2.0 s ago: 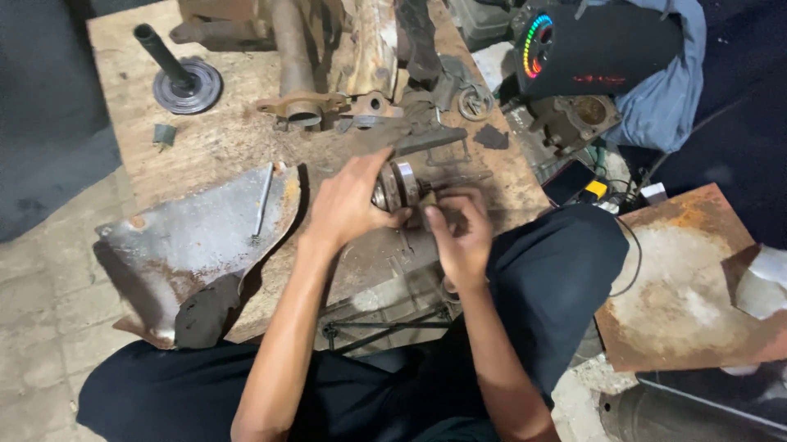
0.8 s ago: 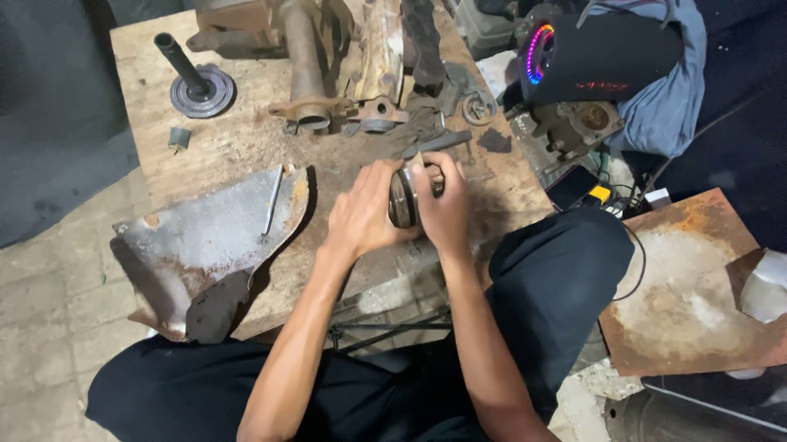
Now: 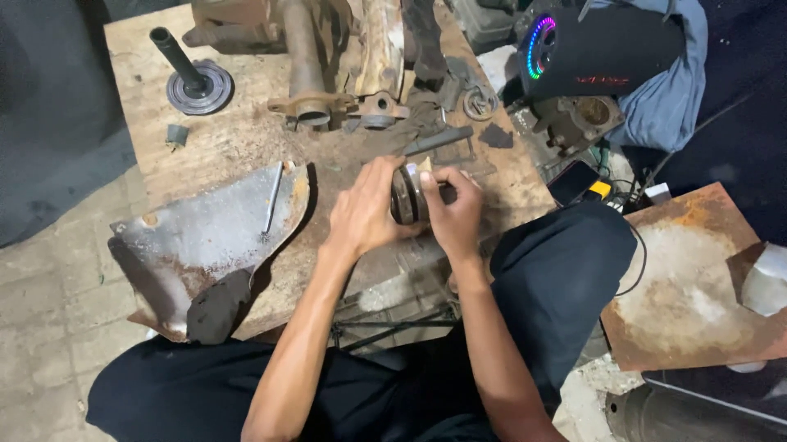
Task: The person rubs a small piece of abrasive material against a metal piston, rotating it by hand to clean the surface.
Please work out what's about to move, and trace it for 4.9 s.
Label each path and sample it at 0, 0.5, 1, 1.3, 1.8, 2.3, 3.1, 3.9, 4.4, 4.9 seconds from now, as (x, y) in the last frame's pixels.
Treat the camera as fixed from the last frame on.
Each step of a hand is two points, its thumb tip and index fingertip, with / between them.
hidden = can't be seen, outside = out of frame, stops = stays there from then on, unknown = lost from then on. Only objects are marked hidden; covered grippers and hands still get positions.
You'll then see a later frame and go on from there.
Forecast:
small piece of sandpaper: (425, 166) (428, 186) (433, 184) (428, 184) (429, 190) (437, 182) (438, 186) (437, 193) (429, 173) (423, 156)
right hand: (422, 175)/(423, 184) (419, 194)/(422, 178) (419, 194)/(429, 185) (412, 197)/(422, 186) (421, 193)/(434, 175) (427, 185)/(430, 171) (428, 189)/(432, 188) (430, 197)/(446, 209) (421, 180)/(438, 191) (417, 159)/(431, 174)

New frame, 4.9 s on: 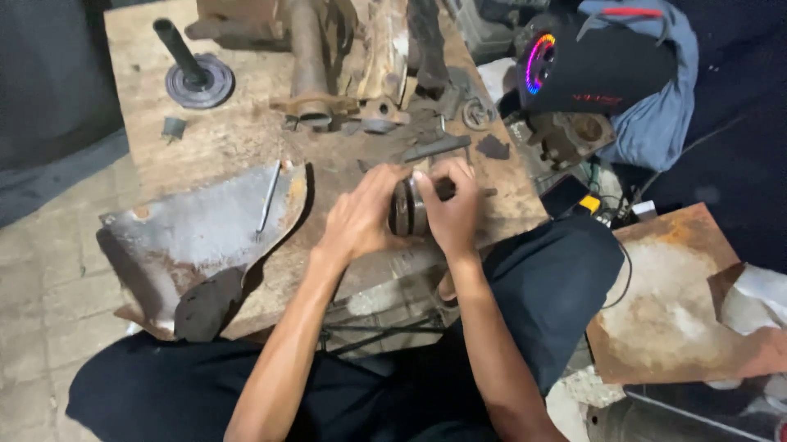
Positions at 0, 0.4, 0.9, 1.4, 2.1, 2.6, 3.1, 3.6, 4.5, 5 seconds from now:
small piece of sandpaper: (423, 167) (426, 163) (429, 177) (437, 204) (433, 183) (436, 205) (432, 198) (430, 170) (432, 172) (436, 185)
right hand: (416, 170)/(430, 185) (421, 163)/(433, 181) (420, 181)/(433, 192) (428, 210)/(441, 224) (418, 189)/(437, 203) (424, 205)/(440, 225) (416, 201)/(432, 215) (416, 174)/(435, 189) (427, 179)/(435, 193) (427, 188)/(435, 203)

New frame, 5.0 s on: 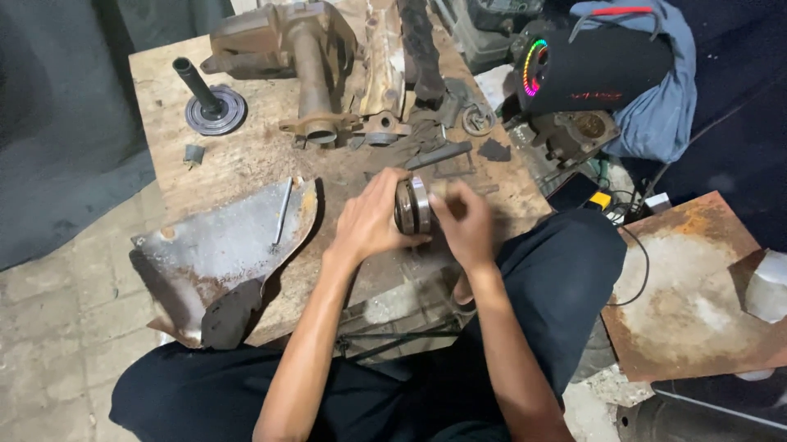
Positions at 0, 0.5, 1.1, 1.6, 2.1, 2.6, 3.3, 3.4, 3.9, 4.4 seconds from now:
small piece of sandpaper: (439, 189) (433, 185) (425, 179) (431, 201) (433, 204) (431, 190) (434, 204) (432, 189) (435, 185) (433, 205)
right hand: (431, 193)/(440, 206) (465, 208)/(458, 210) (430, 184)/(437, 194) (431, 200)/(434, 223) (428, 206)/(437, 225) (426, 195)/(439, 218) (429, 212)/(435, 229) (426, 196)/(436, 214) (432, 189)/(439, 212) (433, 211)/(433, 217)

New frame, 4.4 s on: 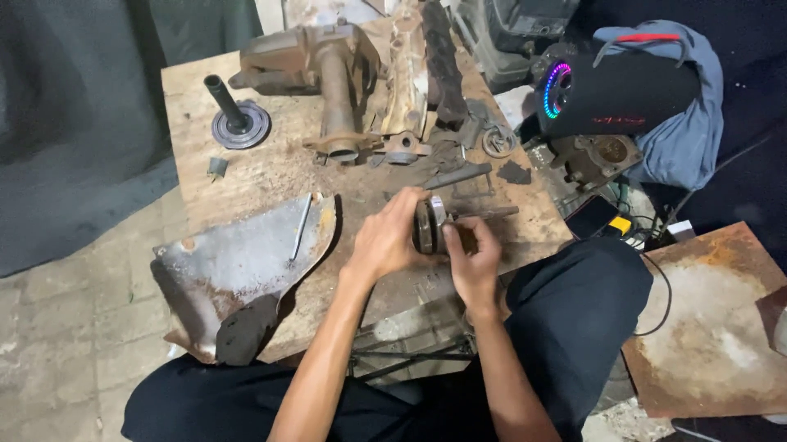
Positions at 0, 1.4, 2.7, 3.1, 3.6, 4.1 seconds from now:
small piece of sandpaper: (450, 219) (448, 207) (450, 202) (451, 202) (452, 210) (454, 219)
right hand: (450, 224)/(450, 230) (444, 209)/(450, 225) (443, 207)/(451, 223) (444, 204)/(455, 221) (449, 211)/(456, 229) (448, 224)/(455, 240)

